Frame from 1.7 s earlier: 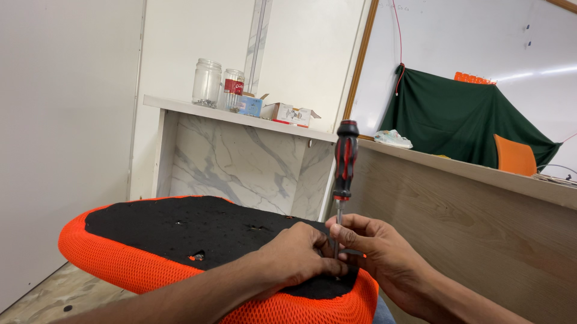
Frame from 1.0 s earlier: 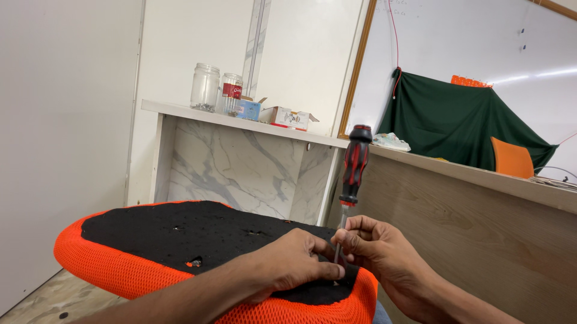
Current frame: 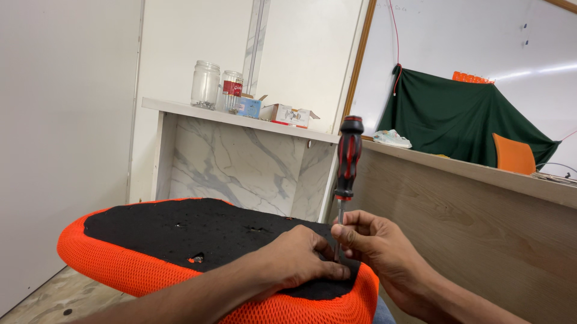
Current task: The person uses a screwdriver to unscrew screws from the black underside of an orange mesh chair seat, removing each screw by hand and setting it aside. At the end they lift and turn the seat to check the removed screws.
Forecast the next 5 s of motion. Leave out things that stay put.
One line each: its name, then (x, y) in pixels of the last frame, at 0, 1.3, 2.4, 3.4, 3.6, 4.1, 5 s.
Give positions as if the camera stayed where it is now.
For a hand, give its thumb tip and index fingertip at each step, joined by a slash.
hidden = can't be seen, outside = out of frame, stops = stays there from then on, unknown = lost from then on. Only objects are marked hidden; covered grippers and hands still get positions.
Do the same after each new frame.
red and black screwdriver: (345, 182) (358, 184) (346, 181) (343, 181) (345, 181) (340, 183) (354, 180)
left hand: (346, 278)/(335, 270) (339, 269)/(339, 270) (338, 257)/(337, 262) (342, 257)/(342, 259) (342, 259)/(339, 259) (341, 260)/(340, 257) (343, 263)/(341, 263)

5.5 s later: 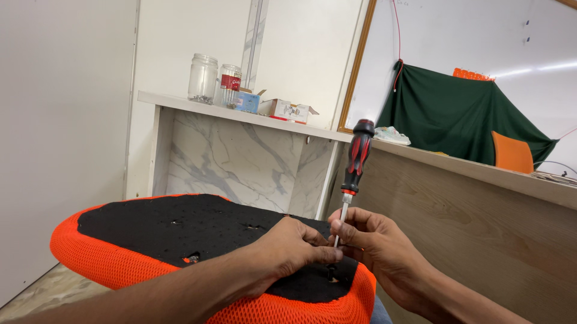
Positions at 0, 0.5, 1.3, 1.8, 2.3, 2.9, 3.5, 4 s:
red and black screwdriver: (352, 180) (350, 176) (362, 181) (358, 174) (273, 233) (251, 236) (248, 242) (225, 248)
small metal screw: (332, 272) (331, 271) (331, 271) hidden hidden (326, 264) (315, 264) (297, 266)
left hand: (341, 259)/(333, 260) (342, 258)/(335, 263) (345, 261)/(338, 258) (346, 277)/(331, 273) (337, 275)/(312, 273) (328, 257)/(317, 260) (322, 248)/(325, 249) (288, 219)/(291, 226)
right hand: (336, 225)/(332, 228) (335, 219)/(326, 227) (341, 219)/(341, 223) (358, 213)/(345, 214) (332, 254)/(323, 253) (332, 252)/(323, 268) (323, 259)/(316, 262) (299, 262)/(289, 256)

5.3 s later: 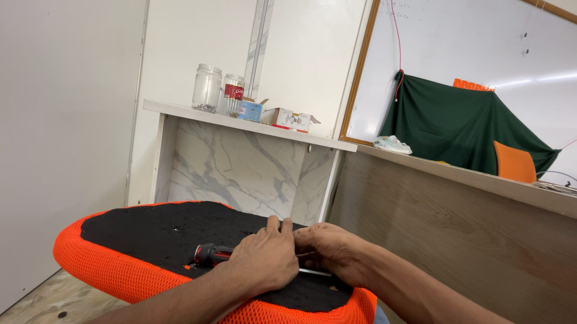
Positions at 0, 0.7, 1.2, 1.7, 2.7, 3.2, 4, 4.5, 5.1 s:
red and black screwdriver: (230, 257) (230, 255) (231, 254) (231, 258) (224, 256) (221, 253) (216, 254) stops
small metal screw: hidden hidden hidden hidden (331, 268) (331, 276) (333, 274) (332, 283) (332, 273)
left hand: (286, 258)/(281, 229) (291, 259)/(296, 215) (291, 260)/(291, 223) (289, 258)/(279, 215) (306, 246)/(285, 265) (314, 266)/(282, 279) (304, 248)/(268, 274) stops
right hand: (287, 236)/(285, 246) (285, 242)/(279, 244) (289, 240)/(295, 248) (292, 232)/(293, 241) (330, 274)/(324, 275) (326, 285)/(335, 287) (322, 285)/(339, 289) (331, 276)/(323, 278) (326, 279)/(332, 281)

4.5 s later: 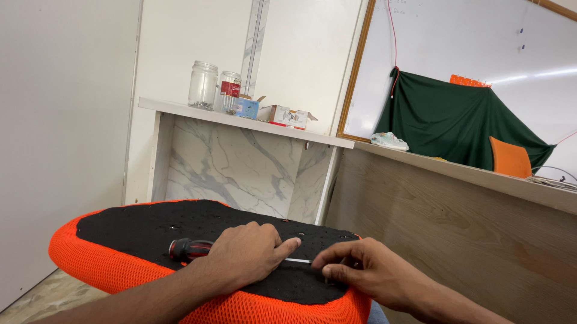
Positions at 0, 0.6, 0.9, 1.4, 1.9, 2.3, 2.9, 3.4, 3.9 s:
red and black screwdriver: (210, 251) (209, 251) (209, 251) (209, 250) (210, 250) (205, 253) (201, 254) (205, 245) (262, 219)
left hand: (297, 245)/(263, 273) (297, 245)/(263, 271) (297, 245)/(263, 273) (297, 244)/(262, 272) (298, 241)/(262, 271) (294, 242)/(260, 271) (280, 236)/(257, 259) (273, 235)/(264, 236) (277, 251)/(254, 269)
right hand: (325, 271)/(317, 274) (320, 275)/(326, 276) (318, 273)/(332, 279) (315, 272)/(333, 278) (319, 274)/(328, 278) (322, 272)/(323, 273) (288, 271)/(284, 245) (271, 255)/(273, 256) (295, 233)/(290, 250)

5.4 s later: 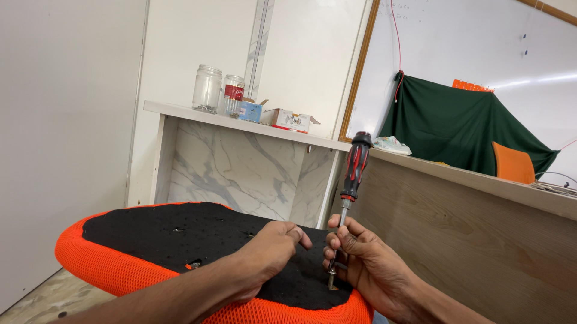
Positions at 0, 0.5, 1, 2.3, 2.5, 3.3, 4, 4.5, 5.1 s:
red and black screwdriver: (351, 189) (345, 187) (336, 184) (329, 185) (332, 185) (335, 187) (333, 189) (344, 190) (342, 188)
left hand: (298, 232)/(308, 251) (313, 245)/(317, 262) (345, 264)/(332, 262) (340, 270)/(335, 271) (340, 267)/(337, 272) (340, 277)/(329, 275) (337, 272)/(337, 274) stops
right hand: (338, 230)/(331, 225) (335, 234)/(330, 231) (331, 229)/(333, 241) (332, 230)/(327, 231) (339, 229)/(321, 227) (329, 230)/(327, 232) (332, 231)/(317, 235) (334, 227)/(326, 232) (343, 229)/(325, 232)

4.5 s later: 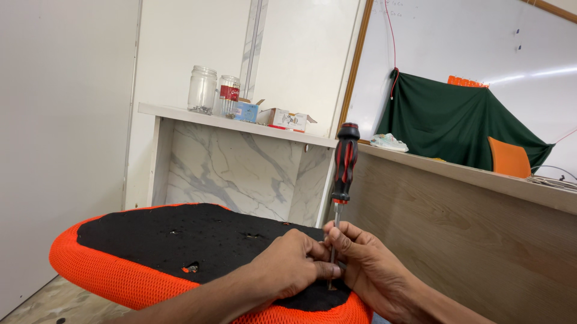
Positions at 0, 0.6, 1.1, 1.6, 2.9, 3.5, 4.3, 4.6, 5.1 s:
red and black screwdriver: (342, 189) (340, 187) (332, 186) (329, 188) (327, 187) (340, 190) stops
left hand: (338, 274)/(336, 271) (339, 272)/(336, 272) (339, 272)/(332, 273) (341, 274)/(332, 274) (337, 273)/(332, 276) (336, 271)/(329, 268) (336, 276)/(328, 274) (336, 278)/(325, 277) (334, 275)/(330, 274)

